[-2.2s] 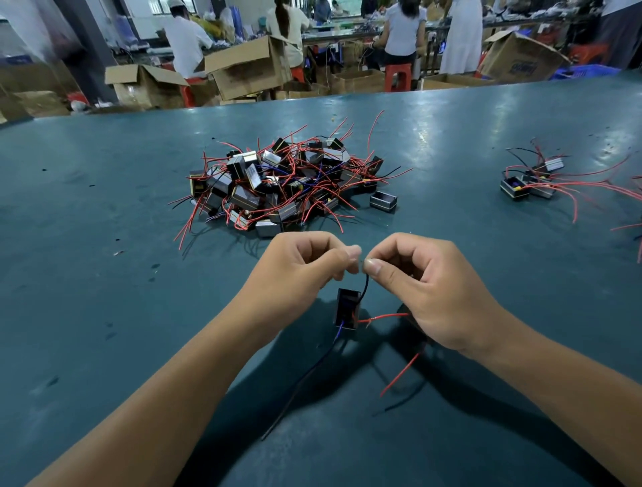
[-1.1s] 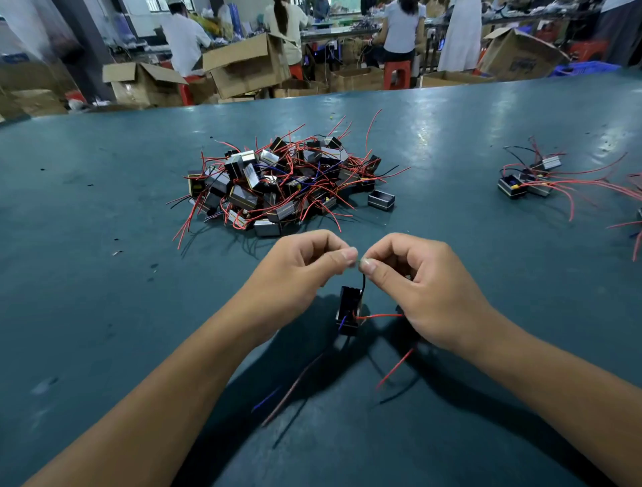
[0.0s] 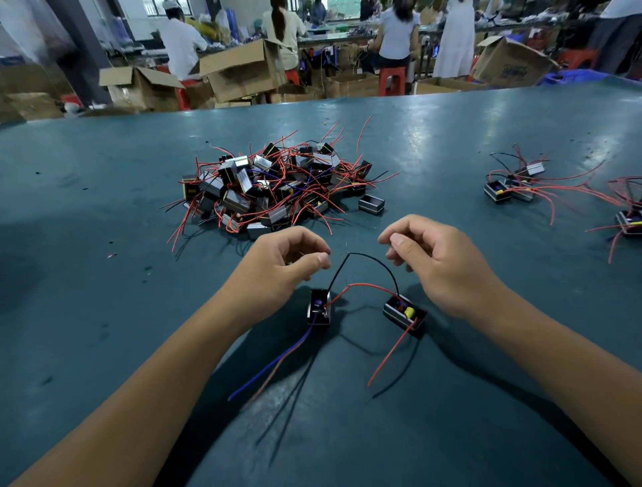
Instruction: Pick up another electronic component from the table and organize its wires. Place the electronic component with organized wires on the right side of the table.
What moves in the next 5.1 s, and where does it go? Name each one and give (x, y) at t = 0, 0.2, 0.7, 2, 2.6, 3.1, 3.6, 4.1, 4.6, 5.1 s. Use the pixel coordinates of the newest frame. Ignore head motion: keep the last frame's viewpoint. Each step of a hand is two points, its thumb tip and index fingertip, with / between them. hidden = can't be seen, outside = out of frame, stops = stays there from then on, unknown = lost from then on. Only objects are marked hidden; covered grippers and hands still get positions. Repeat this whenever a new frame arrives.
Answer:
black component with blue and brown wires: (320, 307) (320, 307) (326, 311) (334, 316) (356, 320) (363, 316) (392, 276) (476, 182) stops
black and yellow component with red wires: (404, 313) (404, 313) (404, 313) (391, 314) (384, 310) (384, 301) (413, 269) (463, 218) (504, 176) (504, 176)
left hand: (323, 257)/(328, 257) (310, 255)/(314, 260) (334, 307)/(331, 299) (308, 301)/(334, 296) (353, 319)/(348, 308) (346, 309)/(348, 314) (341, 287)/(343, 293) (333, 277)/(337, 285) (312, 259)/(316, 264) (265, 241)/(259, 221)
right hand: (394, 236)/(381, 244) (397, 245)/(383, 259) (406, 281)/(398, 280) (366, 334)/(373, 285) (372, 318)/(381, 298) (345, 324)/(370, 294) (382, 287)/(400, 262) (450, 198)/(515, 154) (345, 207)/(347, 212) (282, 211)/(281, 198)

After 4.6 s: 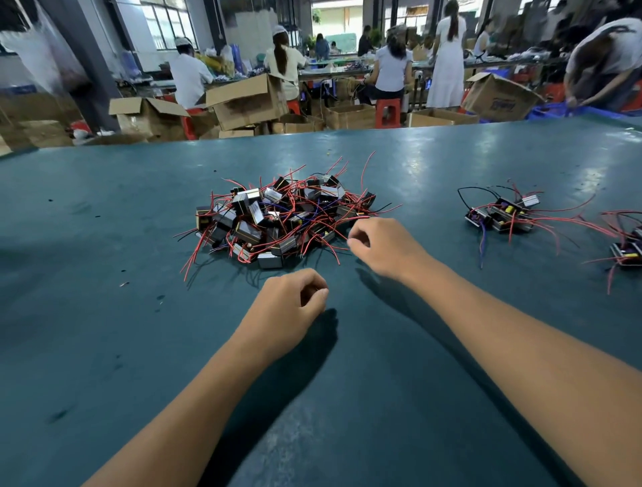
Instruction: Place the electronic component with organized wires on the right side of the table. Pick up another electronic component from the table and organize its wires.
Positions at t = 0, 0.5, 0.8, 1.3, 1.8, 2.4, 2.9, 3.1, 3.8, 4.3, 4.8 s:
black component with blue and brown wires: hidden hidden (271, 245) (299, 277) (304, 297) (298, 303) (297, 296) (284, 285) (299, 281) (313, 326) (310, 338)
black and yellow component with red wires: hidden hidden (288, 245) (322, 278) (333, 292) (357, 307) (386, 263) (394, 243) (408, 225) (388, 274) (385, 322)
left hand: (323, 290)/(327, 295) (276, 272)/(270, 252) (272, 264)/(265, 239) (323, 294)/(311, 256) (330, 305)/(332, 269) (313, 315)/(310, 297) (303, 307)/(301, 282) (290, 288)/(286, 274) (302, 286)/(299, 270) (317, 325)/(325, 303) (311, 311)/(320, 306)
right hand: (353, 238)/(354, 243) (292, 242)/(291, 230) (284, 235)/(286, 225) (334, 277)/(328, 255) (351, 292)/(345, 261) (359, 306)/(346, 272) (381, 270)/(381, 241) (397, 241)/(404, 213) (411, 219)/(416, 219) (382, 254)/(389, 277) (390, 282)/(415, 300)

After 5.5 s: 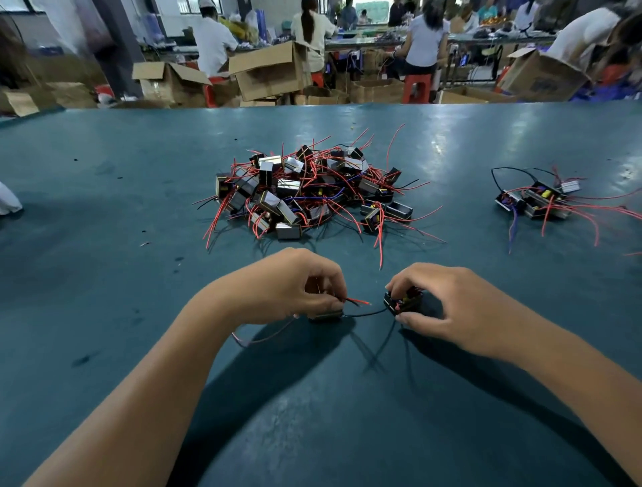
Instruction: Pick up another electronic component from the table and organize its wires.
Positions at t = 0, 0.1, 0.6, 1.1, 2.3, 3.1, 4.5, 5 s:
black and yellow component with red wires: (403, 300) (405, 302) (405, 303) (410, 311) (443, 295) stops
left hand: (340, 305)/(340, 302) (344, 301)/(342, 303) (342, 280)/(336, 294) (348, 298)/(337, 294) (337, 302)/(326, 309) (358, 279)/(345, 295) (347, 334)/(332, 314) (336, 316)/(341, 308)
right hand: (398, 316)/(394, 302) (398, 317)/(395, 302) (396, 320)/(395, 305) (397, 325)/(388, 315) (425, 302)/(425, 301) (410, 300)/(400, 288) (418, 286)/(418, 256) (404, 297)/(399, 287)

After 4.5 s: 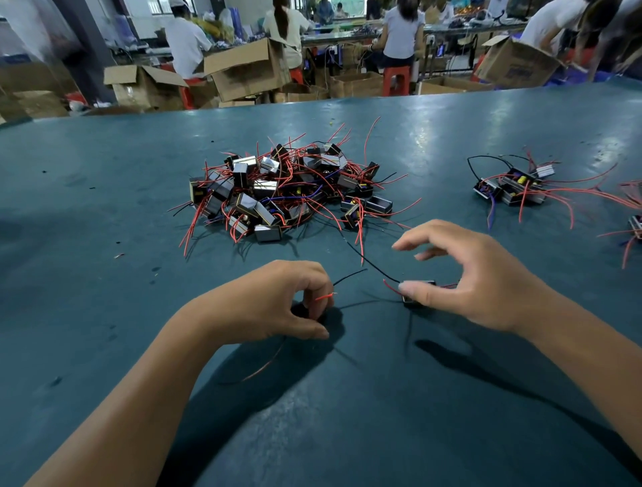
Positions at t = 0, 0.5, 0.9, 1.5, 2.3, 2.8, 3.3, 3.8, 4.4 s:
black component with blue and brown wires: (308, 310) (304, 308) (311, 317) (318, 323) (317, 325) (314, 325) (318, 329) (320, 329) hidden
black and yellow component with red wires: (418, 293) (421, 294) (412, 293) (410, 294) (410, 296) (410, 294) (408, 294) (409, 301) (404, 306)
left hand: (329, 336)/(311, 317) (317, 318)/(320, 310) (349, 294)/(342, 290) (361, 289)/(358, 293) (358, 294)/(350, 299) (356, 297)/(348, 300) (362, 297)/(362, 297) (361, 296)/(359, 302) (357, 299)/(355, 301)
right hand: (397, 283)/(395, 252) (383, 295)/(378, 285) (372, 287)/(366, 281) (363, 286)/(367, 288) (383, 296)/(380, 304) (365, 292)/(377, 302) (375, 299)/(377, 303) (378, 304)/(381, 307) (378, 305)/(381, 308)

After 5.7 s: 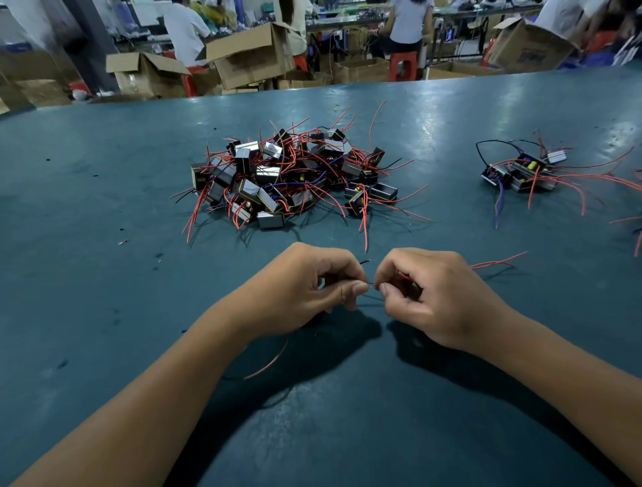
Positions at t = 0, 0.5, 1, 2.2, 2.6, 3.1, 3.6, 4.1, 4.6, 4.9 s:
black and yellow component with red wires: (409, 288) (412, 284) (408, 286) (418, 282) (413, 268) (415, 272) stops
left hand: (363, 285)/(361, 291) (360, 282)/(356, 292) (359, 285)/(357, 292) (372, 273)/(368, 272) (370, 262)/(368, 262) (360, 254)/(358, 258) (352, 255)/(356, 258) (371, 260)/(366, 256) (363, 265)/(361, 268) (355, 267)/(355, 274)
right hand: (385, 288)/(385, 288) (374, 292)/(373, 278) (373, 286)/(382, 292) (375, 280)/(385, 282) (386, 260)/(387, 263) (386, 260)/(389, 261) (384, 265)/(389, 266) (386, 264)/(388, 265) (388, 263)/(391, 265) (384, 269)/(390, 273)

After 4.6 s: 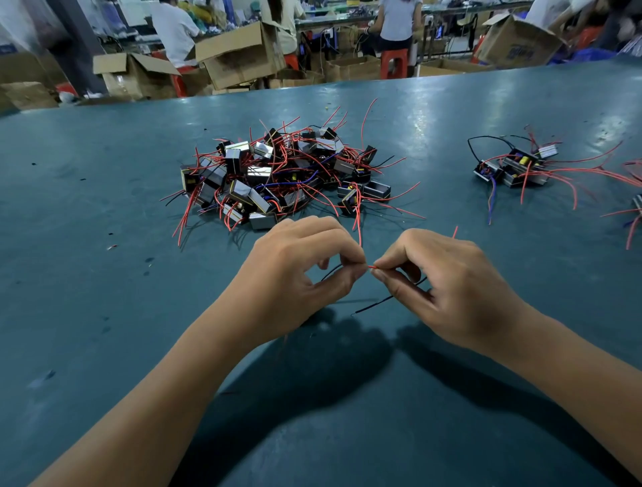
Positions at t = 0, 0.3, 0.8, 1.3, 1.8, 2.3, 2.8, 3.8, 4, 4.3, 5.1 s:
black component with blue and brown wires: (316, 315) (313, 318) (310, 311) (308, 303) (304, 306) (311, 315) (313, 311) (306, 311) (305, 309) (305, 310) (315, 309)
left hand: (357, 265)/(355, 268) (349, 267)/(349, 274) (343, 280)/(346, 286) (338, 267)/(336, 275) (311, 247)/(309, 255) (361, 258)/(354, 258) (355, 254)/(349, 261) (343, 280)/(341, 283) (341, 273)/(339, 278) (341, 270)/(338, 279) (344, 268)/(344, 277)
right hand: (382, 262)/(386, 264) (378, 269)/(385, 272) (375, 274)/(380, 276) (371, 273)/(376, 274) (386, 258)/(388, 263) (383, 260)/(382, 266) (380, 264)/(385, 265) (368, 259)/(375, 262) (366, 262)/(365, 262) (361, 268)/(357, 268) (361, 262)/(359, 265)

